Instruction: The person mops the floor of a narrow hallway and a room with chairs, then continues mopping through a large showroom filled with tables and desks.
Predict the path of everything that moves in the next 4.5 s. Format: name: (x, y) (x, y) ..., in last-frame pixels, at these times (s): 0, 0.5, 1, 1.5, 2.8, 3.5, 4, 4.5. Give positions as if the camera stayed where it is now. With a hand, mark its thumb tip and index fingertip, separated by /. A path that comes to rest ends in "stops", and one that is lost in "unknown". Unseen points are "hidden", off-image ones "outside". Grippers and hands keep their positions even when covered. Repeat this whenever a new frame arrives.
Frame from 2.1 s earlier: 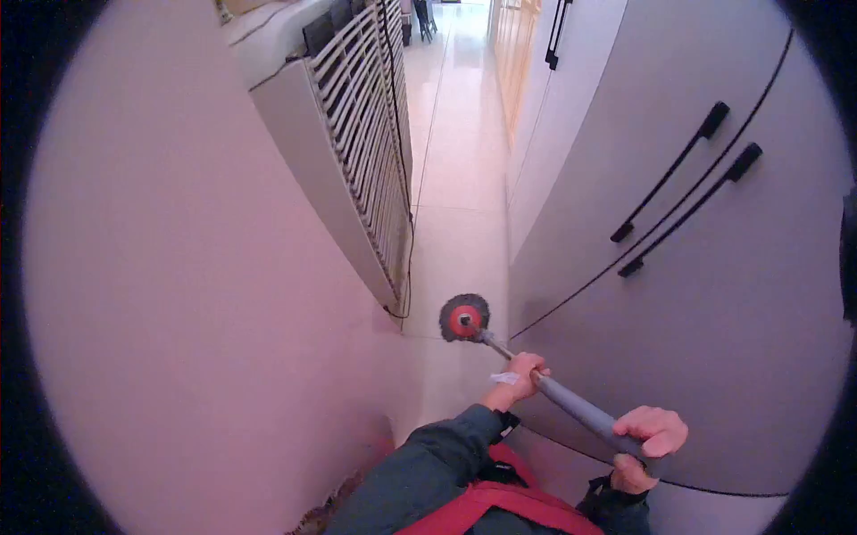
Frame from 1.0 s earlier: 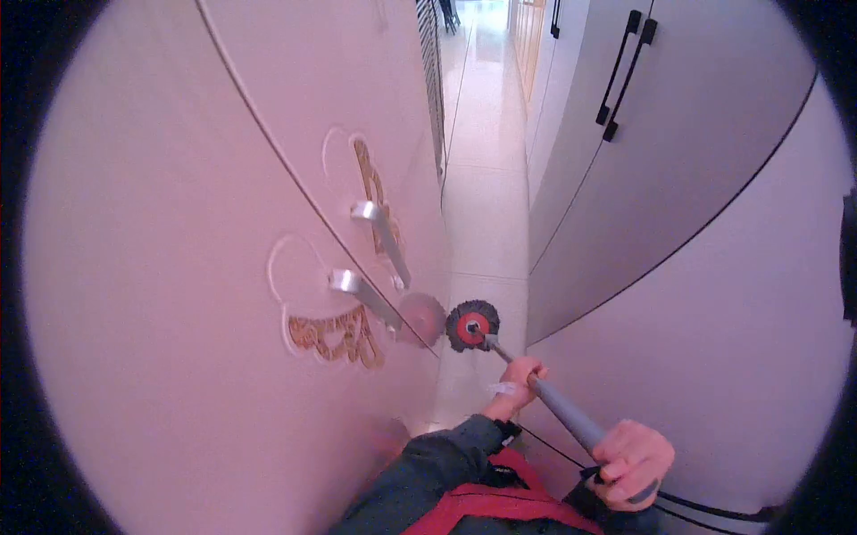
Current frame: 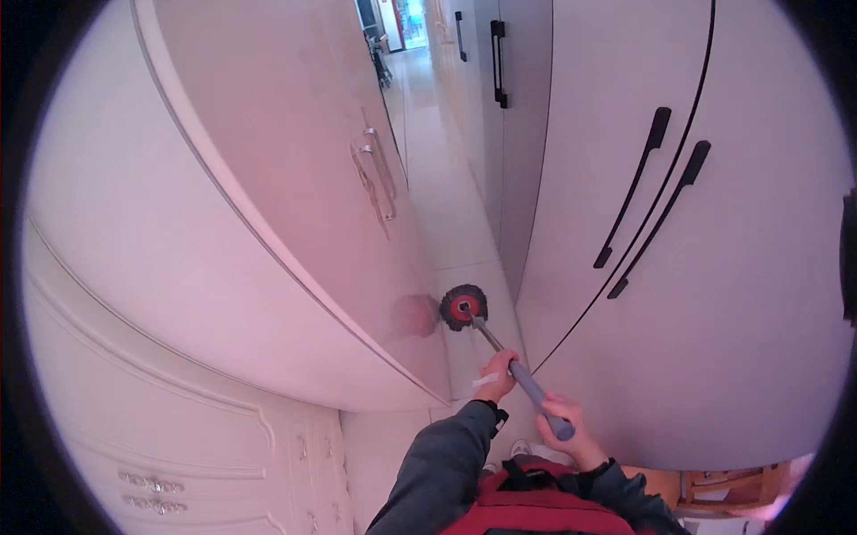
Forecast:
spin mop with red head and gray handle: (494, 342) (502, 408) outside outside outside outside outside outside
left hand: (514, 373)/(515, 358) (513, 447)/(521, 430) outside outside outside outside outside outside
right hand: (538, 421)/(542, 405) (528, 519)/(539, 510) unknown

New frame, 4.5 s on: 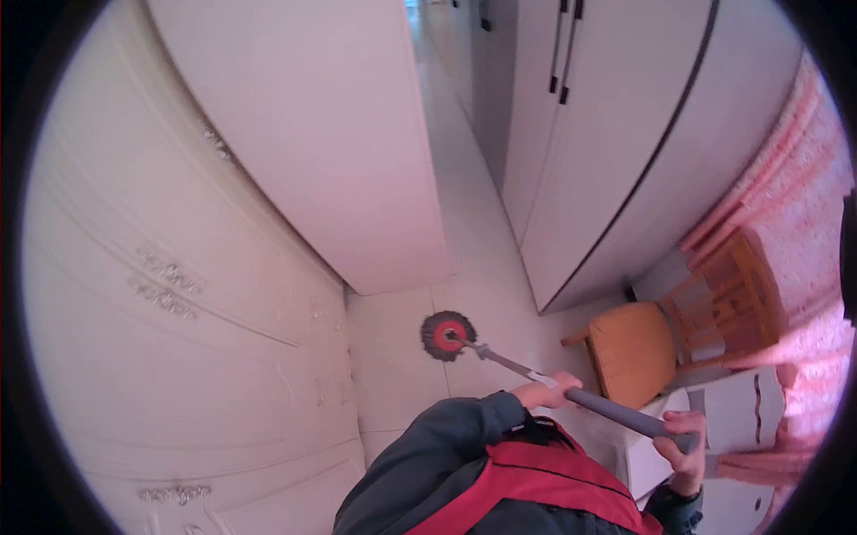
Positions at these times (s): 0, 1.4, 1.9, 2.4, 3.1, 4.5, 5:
spin mop with red head and gray handle: (513, 365) (393, 419) (420, 527) (537, 473) (569, 514) outside outside
left hand: (573, 403)/(574, 395) (464, 412)/(455, 415) (472, 492)/(467, 490) (584, 469)/(585, 464) outside/(609, 529) outside outside
right hand: (655, 444)/(674, 427) (517, 489)/(510, 479) (535, 518)/(524, 508) (669, 524)/(683, 507) outside unknown

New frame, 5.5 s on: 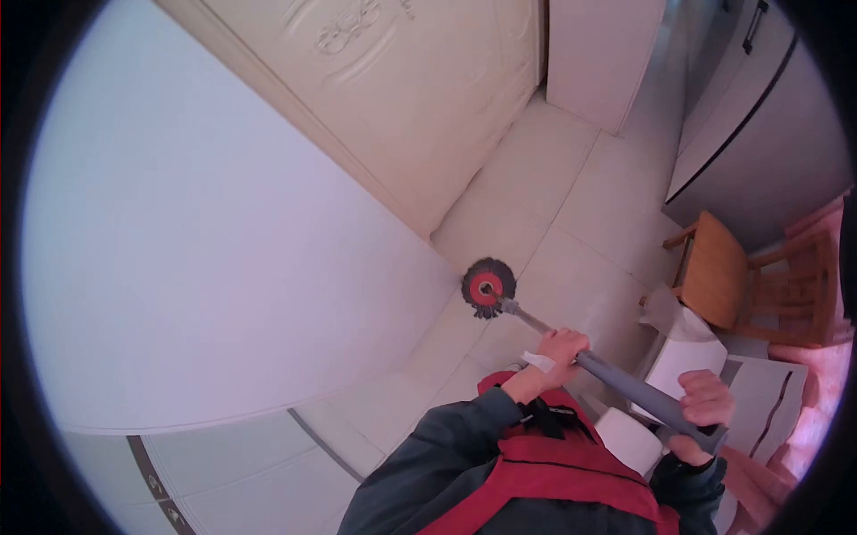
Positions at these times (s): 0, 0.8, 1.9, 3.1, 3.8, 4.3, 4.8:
spin mop with red head and gray handle: (530, 321) (613, 394) (486, 529) (440, 532) outside outside outside
left hand: (581, 363)/(584, 351) (614, 467)/(624, 456) (446, 525)/(450, 525) (399, 515)/(406, 517) (341, 528)/(344, 530) outside (294, 527)/(295, 529)
right hand: (668, 443)/(691, 417) outside outside outside (266, 522)/(270, 529) outside (223, 523)/(226, 529)

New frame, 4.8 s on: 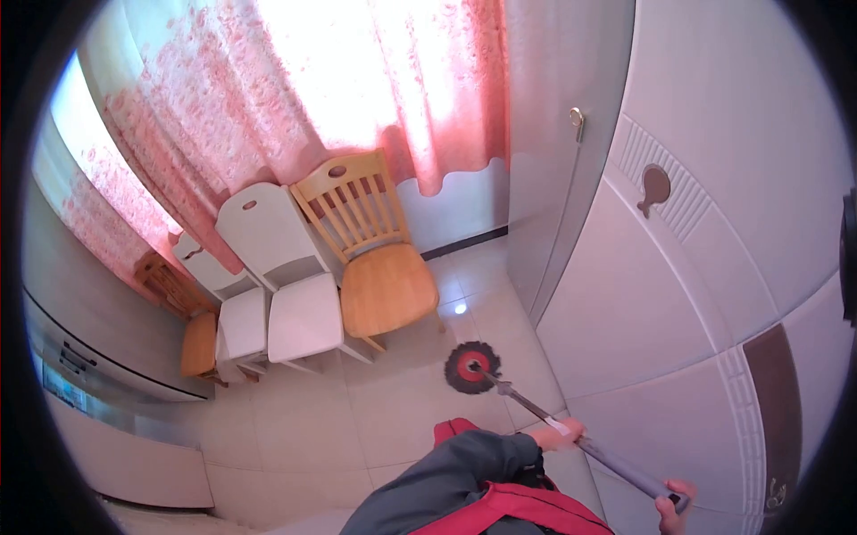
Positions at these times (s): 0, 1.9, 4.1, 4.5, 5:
spin mop with red head and gray handle: (532, 407) (401, 167) (378, 152) (444, 142) (470, 222)
left hand: (571, 445)/(574, 440) (292, 148)/(288, 153) (292, 140)/(287, 134) (430, 145)/(438, 117) (519, 269)/(515, 269)
right hand: (656, 505)/(668, 488) (397, 212)/(395, 214) (356, 204)/(361, 207) (448, 166)/(456, 141) (546, 245)/(549, 215)

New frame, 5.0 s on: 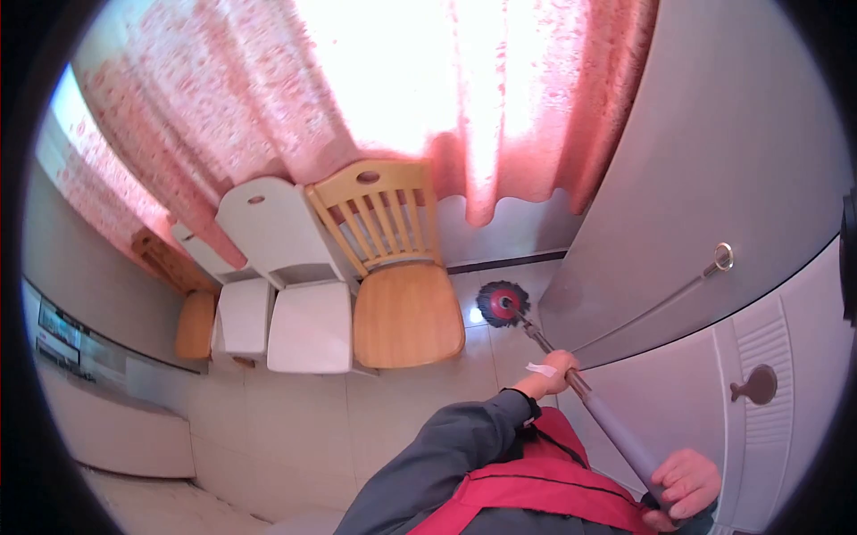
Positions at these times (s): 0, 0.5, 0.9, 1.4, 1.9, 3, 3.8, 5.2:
spin mop with red head and gray handle: (548, 348) (439, 493) (384, 532) outside outside outside hidden hidden
left hand: (575, 375)/(572, 375) (521, 492)/(514, 483) (445, 521)/(438, 516) (497, 533)/(497, 529) outside outside outside unknown

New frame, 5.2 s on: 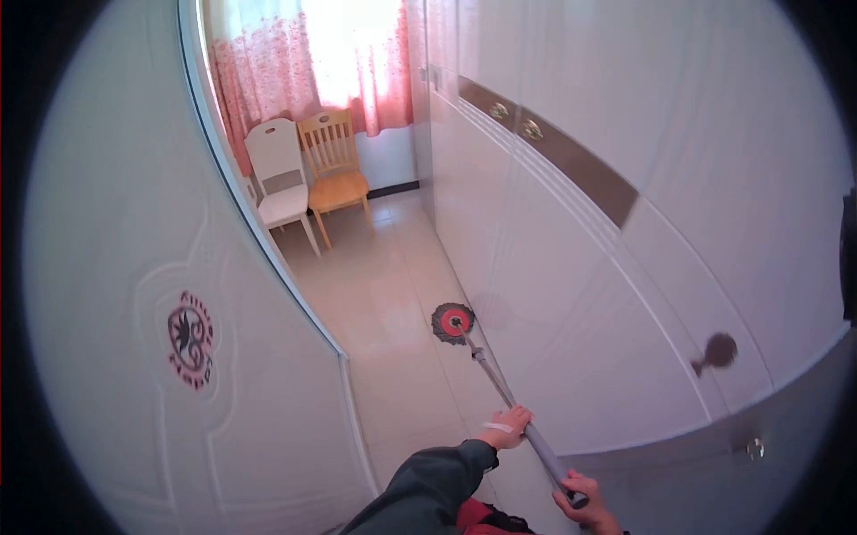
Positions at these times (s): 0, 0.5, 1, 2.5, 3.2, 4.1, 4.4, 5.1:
spin mop with red head and gray handle: (499, 384) (530, 449) (558, 506) outside (473, 485) hidden hidden (457, 522)

